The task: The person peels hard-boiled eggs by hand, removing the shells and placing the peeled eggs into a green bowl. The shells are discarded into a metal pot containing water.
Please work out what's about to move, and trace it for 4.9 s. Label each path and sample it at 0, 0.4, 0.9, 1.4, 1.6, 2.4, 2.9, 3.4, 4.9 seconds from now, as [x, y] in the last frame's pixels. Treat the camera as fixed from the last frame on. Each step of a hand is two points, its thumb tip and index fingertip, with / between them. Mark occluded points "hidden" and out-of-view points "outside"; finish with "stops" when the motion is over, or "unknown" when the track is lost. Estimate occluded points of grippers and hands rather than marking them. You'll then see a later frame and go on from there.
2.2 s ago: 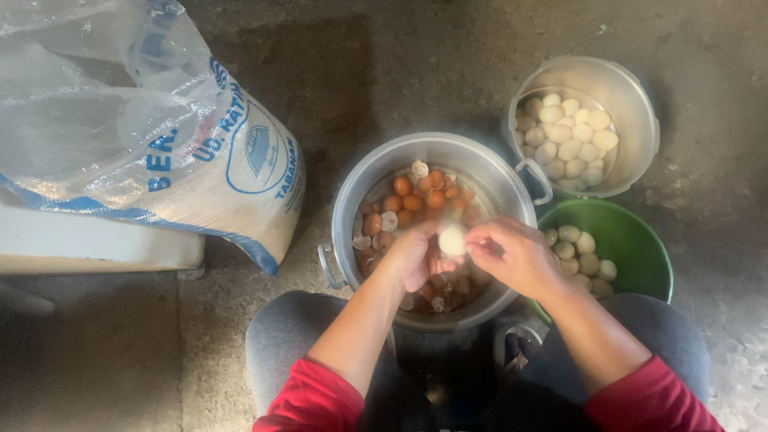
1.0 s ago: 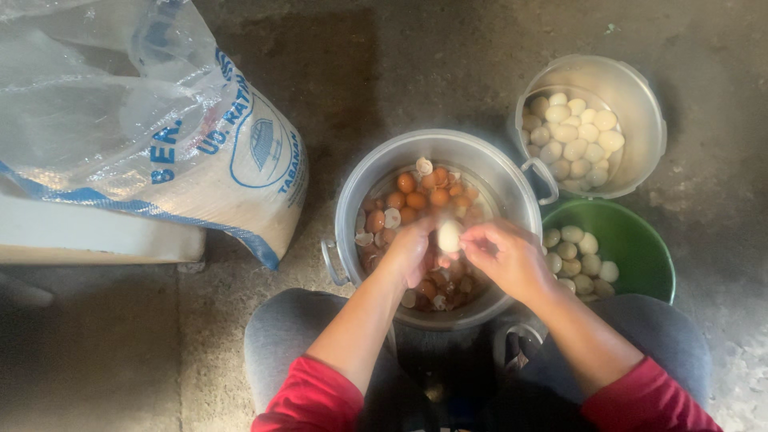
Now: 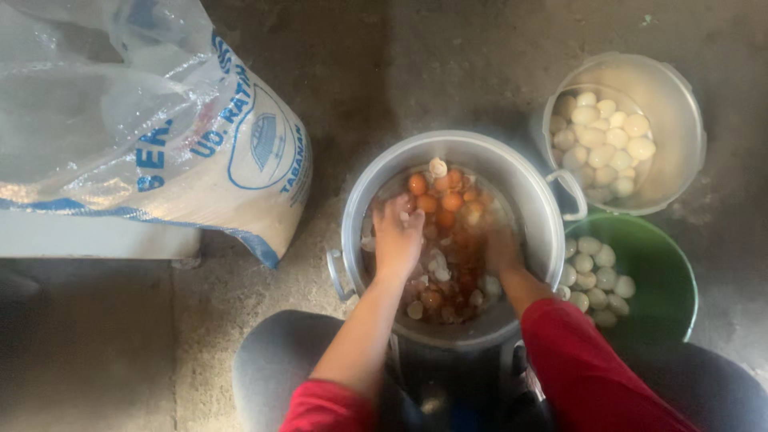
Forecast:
hard-boiled egg: [505, 249] [517, 238] [641, 274] hidden hidden hidden hidden hidden hidden
hard-boiled egg: hidden hidden hidden [504, 310] [493, 320] [493, 313] [497, 309] [520, 300] [506, 276]
left hand: [420, 213]/[405, 196] [456, 210]/[447, 183] [480, 244]/[477, 218] [523, 326]/[517, 304] [518, 343]/[510, 310] [521, 329]/[500, 296] [521, 331]/[507, 301] [524, 316]/[517, 273] [531, 310]/[516, 255]
right hand: [477, 219]/[478, 199] [488, 221]/[486, 228] [631, 252]/[619, 254] [648, 284]/[634, 270] [591, 278]/[580, 263] [572, 277]/[560, 261] [565, 281]/[550, 266] [538, 320]/[537, 296] [529, 279]/[520, 254]

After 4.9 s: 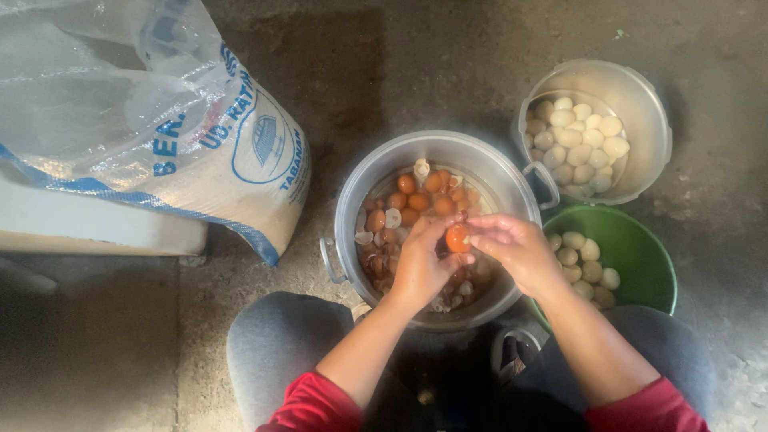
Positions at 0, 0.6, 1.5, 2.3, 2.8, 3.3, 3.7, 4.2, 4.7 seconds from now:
left hand: [473, 260]/[459, 215] [470, 251]/[454, 215] [445, 229]/[455, 216] [435, 225]/[449, 220] [477, 257]/[464, 223] stops
right hand: [478, 242]/[472, 224] [474, 243]/[470, 219] [474, 241]/[467, 213] [486, 228]/[473, 218] [476, 235]/[472, 223] [471, 248]/[475, 227] [471, 252]/[473, 228] [477, 247]/[471, 223] [492, 239]/[481, 221]

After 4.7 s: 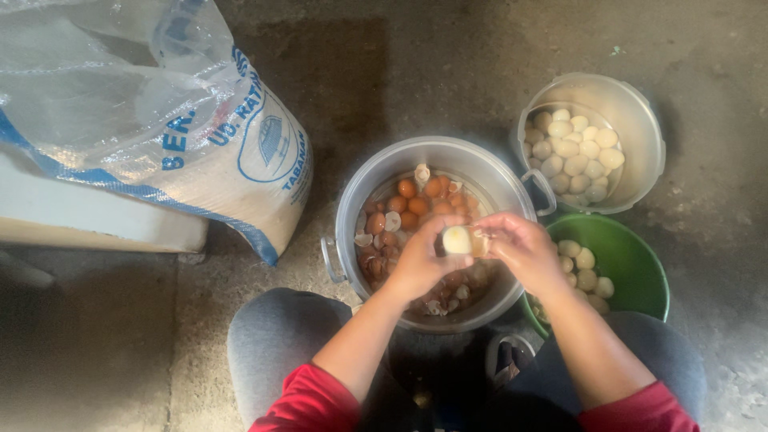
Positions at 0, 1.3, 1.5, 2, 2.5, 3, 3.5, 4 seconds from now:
hard-boiled egg: [457, 240] [469, 214] [470, 211] [508, 249] hidden hidden hidden hidden
hard-boiled egg: hidden hidden hidden hidden [466, 302] [463, 304] [461, 303] [462, 255]
left hand: [473, 262]/[463, 219] [435, 203]/[434, 186] [426, 210]/[432, 194] [452, 236]/[448, 225] [488, 300]/[476, 286] [481, 318]/[468, 295] [484, 291]/[482, 288] [471, 273]/[460, 237]
right hand: [489, 243]/[478, 226] [469, 208]/[467, 204] [455, 212]/[457, 210] [481, 237]/[487, 246] [588, 241]/[587, 236] [521, 243]/[516, 233] [502, 251]/[497, 242] [477, 272]/[467, 243]

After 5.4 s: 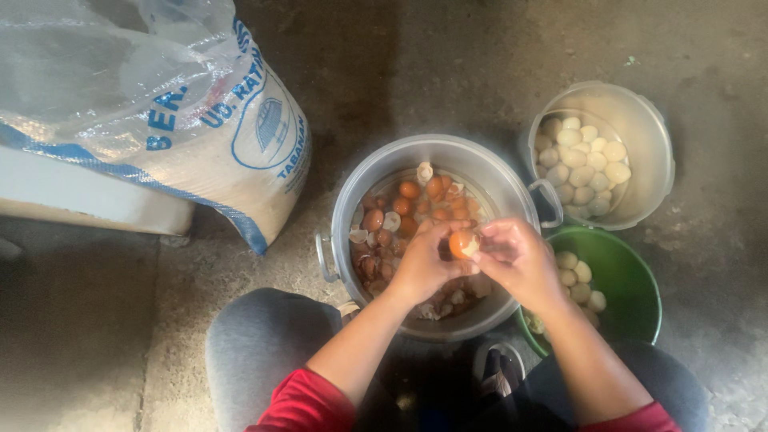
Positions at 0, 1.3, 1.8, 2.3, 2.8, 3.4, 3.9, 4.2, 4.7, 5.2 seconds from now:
hard-boiled egg: [463, 244] [475, 251] [470, 243] [465, 244] [459, 242] [456, 248] [486, 226] [472, 219] [499, 245] hidden
left hand: [475, 271]/[467, 223] [467, 252]/[466, 228] [480, 270]/[467, 225] [462, 255]/[472, 223] [467, 256]/[466, 224] [441, 244]/[464, 222] [408, 192]/[411, 188] [418, 189]/[409, 171] [427, 221]/[418, 207] [479, 263]/[473, 247]
right hand: [481, 255]/[489, 234] [500, 247]/[489, 229] [481, 263]/[475, 218] [493, 258]/[484, 224] [480, 265]/[480, 231] [509, 248]/[497, 226] [500, 198]/[470, 205] [460, 205]/[460, 208] [490, 259]/[490, 254] [599, 257]/[599, 253]

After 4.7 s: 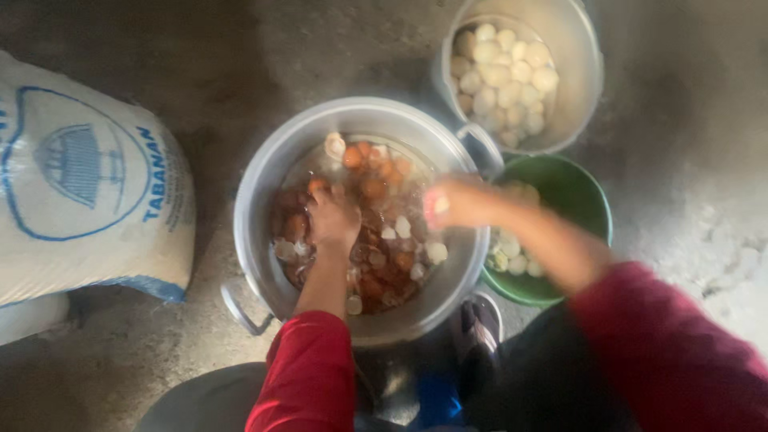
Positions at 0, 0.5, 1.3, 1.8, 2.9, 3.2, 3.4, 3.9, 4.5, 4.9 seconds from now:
hard-boiled egg: hidden [417, 248] [424, 303] [409, 279] [409, 268] [401, 255] [399, 245] [406, 243] [398, 242] [404, 236]
left hand: [354, 199]/[339, 184] [424, 233]/[412, 216] [452, 306]/[438, 302] [434, 290]/[420, 268] [423, 282]/[394, 246] [424, 276]/[385, 231] [428, 275]/[387, 220] [433, 270]/[394, 228] [422, 268]/[392, 217] [410, 257]/[389, 215]
right hand: [434, 225]/[433, 218] [546, 191]/[545, 185] [483, 250]/[475, 234] [458, 257]/[452, 241] [426, 286]/[430, 267] [427, 265]/[436, 254] [428, 249]/[422, 220] [430, 243]/[412, 217] [429, 248]/[407, 211] [439, 220]/[429, 201]

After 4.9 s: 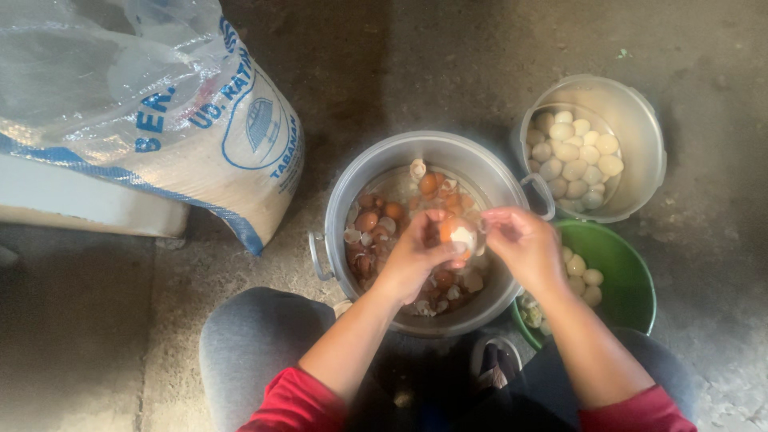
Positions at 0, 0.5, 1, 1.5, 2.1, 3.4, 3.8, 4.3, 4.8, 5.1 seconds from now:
hard-boiled egg: [458, 235] [461, 242] [459, 244] [448, 236] [453, 240] hidden [468, 201] [478, 210] hidden hidden
left hand: [460, 246]/[451, 216] [453, 237]/[455, 222] [443, 233]/[458, 224] [465, 248]/[453, 219] [450, 239]/[456, 218] [423, 200]/[413, 175] [430, 169]/[417, 160] [437, 215]/[444, 190] [470, 213]/[466, 205] [444, 209]/[449, 229]
right hand: [489, 232]/[485, 216] [481, 247]/[473, 214] [490, 235]/[480, 218] [461, 259]/[459, 220] [481, 245]/[480, 227] [454, 190]/[458, 185] [453, 197]/[460, 189] [494, 184]/[464, 190] [483, 184]/[477, 175] [448, 237]/[446, 220]

